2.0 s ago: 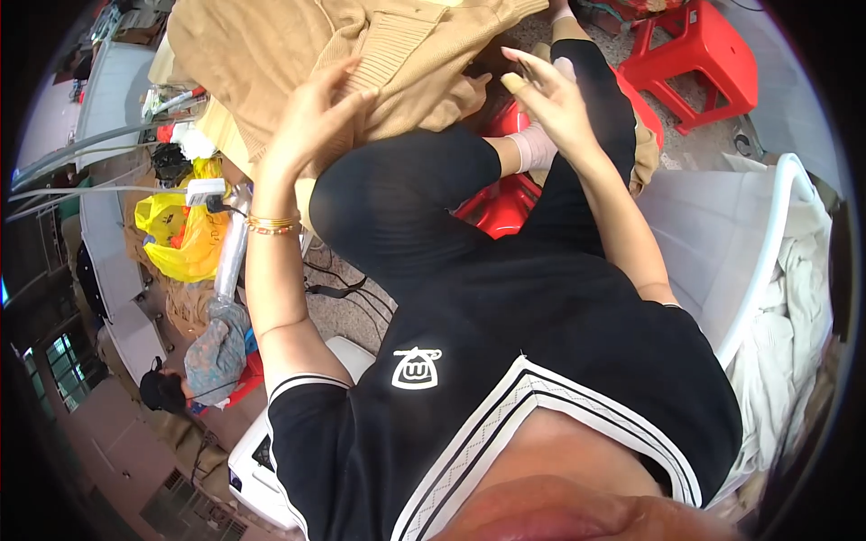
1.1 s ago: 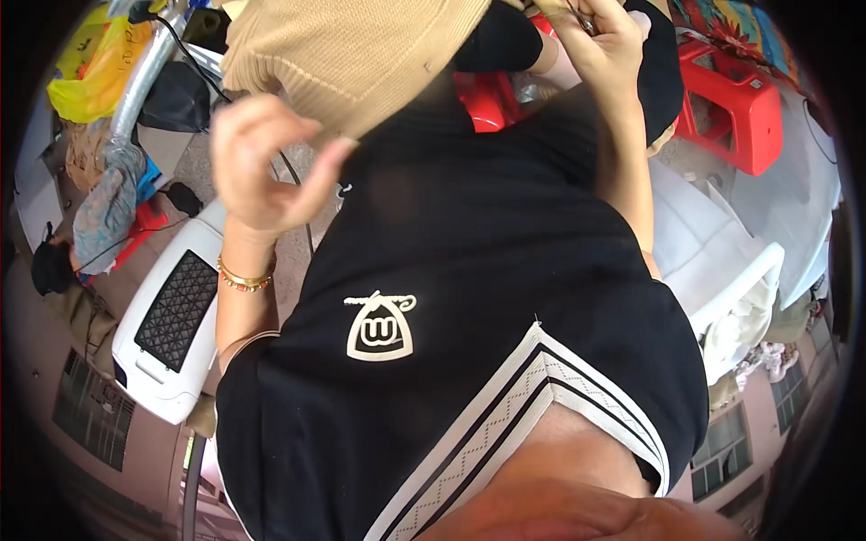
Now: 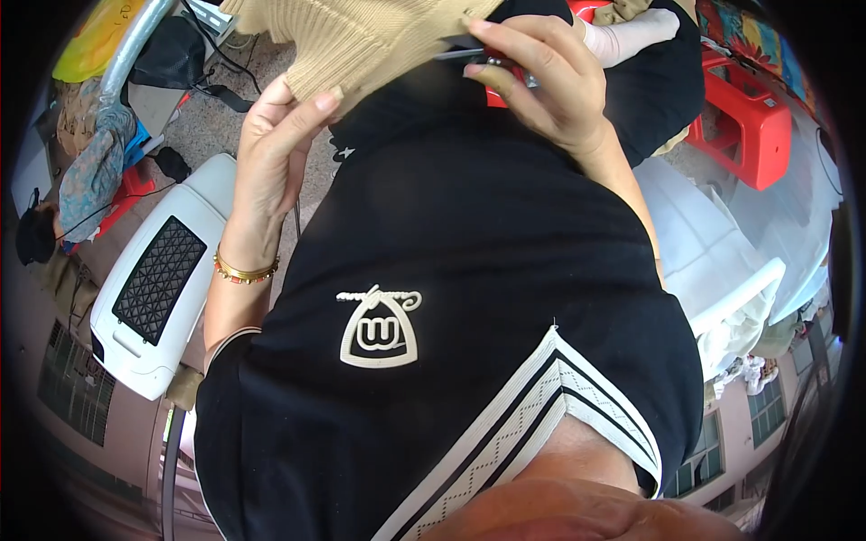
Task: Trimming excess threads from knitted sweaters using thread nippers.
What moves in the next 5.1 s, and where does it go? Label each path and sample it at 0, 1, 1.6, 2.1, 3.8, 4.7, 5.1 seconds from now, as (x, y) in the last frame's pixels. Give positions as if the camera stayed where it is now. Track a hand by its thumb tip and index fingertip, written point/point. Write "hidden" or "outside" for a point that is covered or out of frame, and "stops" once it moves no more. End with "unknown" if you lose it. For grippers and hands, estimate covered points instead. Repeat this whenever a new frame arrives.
tan knitted cardigan: (355, 38) outside outside outside outside outside outside
metal thread nippers: (484, 55) (560, 9) (556, 9) (549, 6) (496, 32) (538, 16) outside
left hand: (319, 87)/(330, 65) outside outside outside (410, 41)/(421, 11) (360, 32)/(384, 11) (260, 76)/(255, 48)
right hand: (470, 69)/(474, 21) (533, 32)/outside (527, 34)/outside (530, 27)/outside (479, 42)/outside (516, 29)/outside (508, 14)/outside

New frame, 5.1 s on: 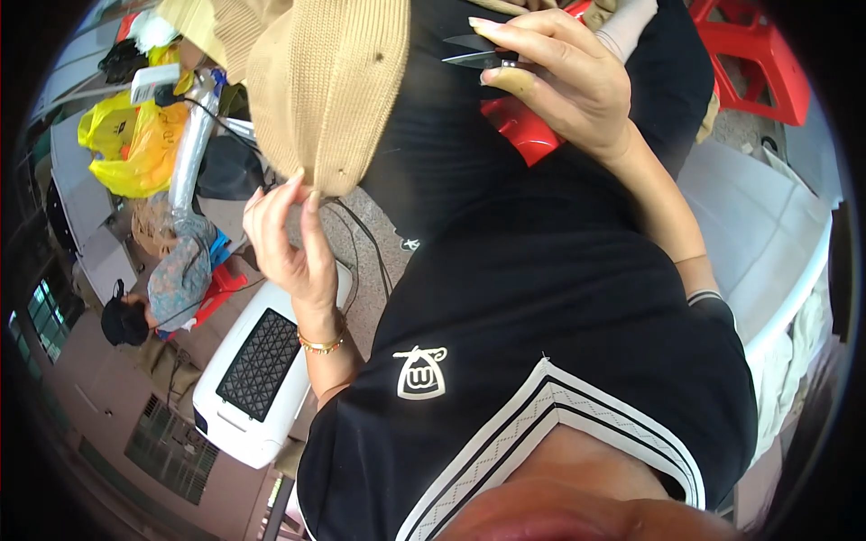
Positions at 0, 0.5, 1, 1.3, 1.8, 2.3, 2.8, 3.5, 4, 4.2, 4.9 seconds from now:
tan knitted cardigan: (325, 74) (322, 81) (324, 34) outside outside outside outside (367, 8) outside outside outside
metal thread nippers: (494, 54) (407, 77) (436, 45) outside outside hidden hidden hidden outside outside hidden
left hand: (308, 195)/(293, 175) (319, 177)/(303, 159) (297, 166)/(274, 144) (373, 65)/(355, 10) (340, 96)/(329, 51) (349, 239)/(350, 175) (215, 318)/(215, 278) (319, 34)/outside outside outside outside
right hand: (485, 75)/(472, 27) (425, 96)/(395, 33) (444, 59)/(424, 21) outside outside unknown

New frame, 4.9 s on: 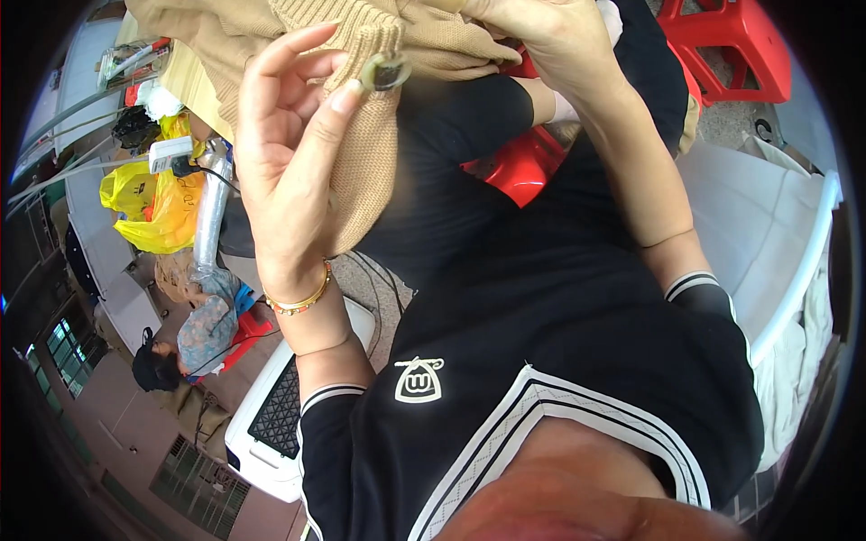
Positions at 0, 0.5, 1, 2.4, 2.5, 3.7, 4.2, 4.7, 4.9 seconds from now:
tan knitted cardigan: (338, 74) (323, 55) (281, 78) (331, 90) (330, 89) (329, 115) (330, 115) (338, 113) (337, 114)
metal thread nippers: hidden hidden (504, 11) (481, 79) (475, 79) (398, 74) (365, 57) (360, 58) (386, 52)
left hand: (360, 91)/(322, 28) (386, 89)/(379, 65) (401, 74)/(385, 72) (421, 115)/(421, 102) (420, 115)/(419, 102) (291, 109)/(269, 80) (304, 84)/(301, 49) (309, 87)/(299, 55) (311, 88)/(299, 55)
right hand: outside outside (418, 38)/(395, 28) (494, 103)/(457, 60) (488, 97)/(457, 62) (387, 96)/(358, 68) (373, 72)/(333, 25) (362, 71)/(329, 32) (399, 69)/(364, 36)

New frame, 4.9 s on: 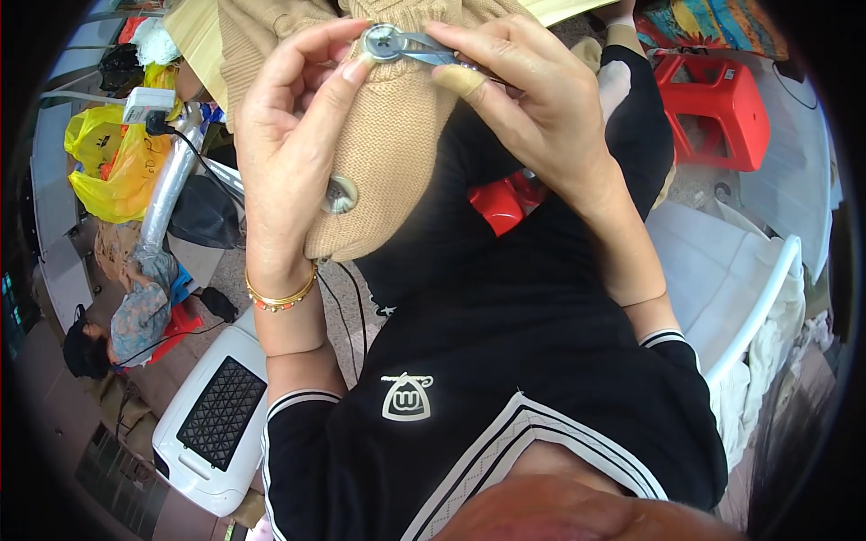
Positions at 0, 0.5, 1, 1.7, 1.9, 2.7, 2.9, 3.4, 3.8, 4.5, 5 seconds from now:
tan knitted cardigan: (382, 101) (385, 101) (382, 102) (378, 104) (381, 101) (373, 108) (367, 134) (361, 186) (353, 207) (358, 181) (354, 183)
metal thread nippers: (451, 55) (443, 54) (446, 55) (431, 51) (432, 50) (450, 57) (466, 62) (417, 153) (370, 185) (397, 135) (431, 133)
right hand: (455, 77)/(438, 31) (455, 72)/(433, 36) (456, 71)/(432, 35) (435, 74)/(414, 28) (437, 67)/(416, 32) (435, 77)/(421, 35) (450, 84)/(446, 18) (415, 188)/(381, 89) (410, 205)/(363, 152) (402, 167)/(372, 100) (388, 172)/(375, 95)

